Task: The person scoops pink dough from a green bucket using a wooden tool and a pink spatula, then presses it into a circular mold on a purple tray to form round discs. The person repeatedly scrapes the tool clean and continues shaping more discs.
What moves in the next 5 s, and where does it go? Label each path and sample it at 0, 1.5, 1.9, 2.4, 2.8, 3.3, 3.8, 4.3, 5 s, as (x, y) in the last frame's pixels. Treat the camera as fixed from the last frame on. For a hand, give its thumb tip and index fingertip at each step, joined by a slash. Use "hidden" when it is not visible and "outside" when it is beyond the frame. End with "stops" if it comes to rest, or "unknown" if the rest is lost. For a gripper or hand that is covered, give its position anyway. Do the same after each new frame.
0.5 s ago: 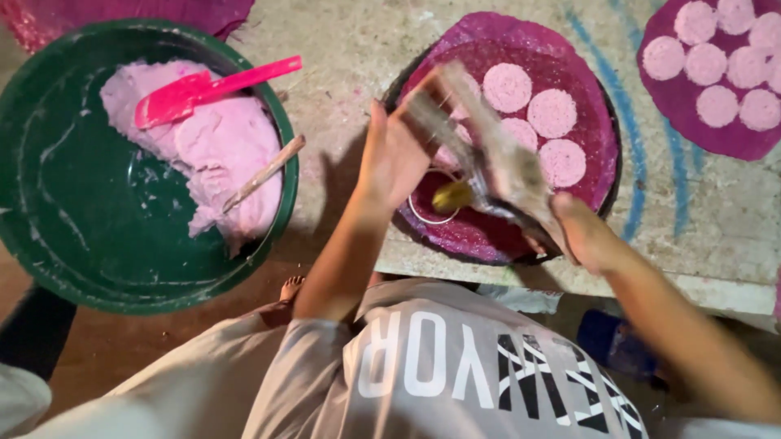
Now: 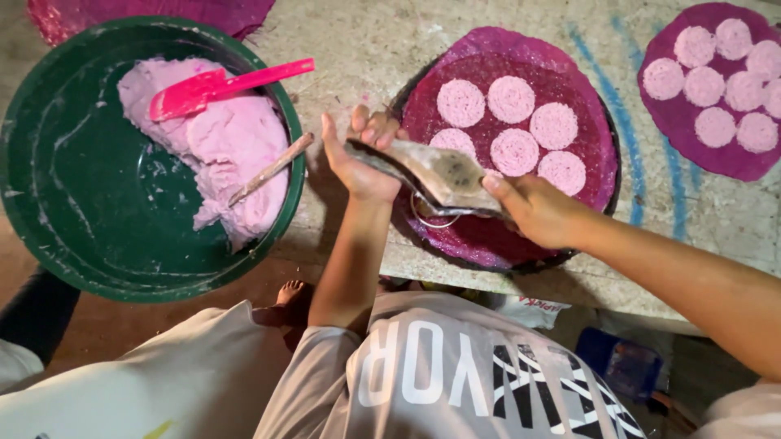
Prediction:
wooden dough press with brass nozzle: (442, 178) (543, 152) (605, 163) (619, 173) (513, 327) (494, 353) (483, 221) (391, 154) (103, 168)
wooden stick: (270, 169) (270, 169) (270, 169) (270, 169) (270, 169) (270, 169) (270, 169) (270, 169) (245, 192)
left hand: (324, 119)/(359, 131) (437, 226)/(438, 207) (444, 225)/(451, 201) (463, 219)/(481, 186) (495, 358)/(535, 327) (472, 307)/(484, 298) (451, 247)/(475, 231) (398, 197)/(397, 178) (170, 177)/(115, 157)
right hand: (492, 179)/(508, 226) (607, 206)/(555, 219) (643, 234)/(580, 235) (642, 249)/(584, 240) (561, 381)/(604, 299) (619, 410)/(584, 378) (702, 153)/(686, 153) (538, 189)/(497, 193) (301, 185)/(279, 165)

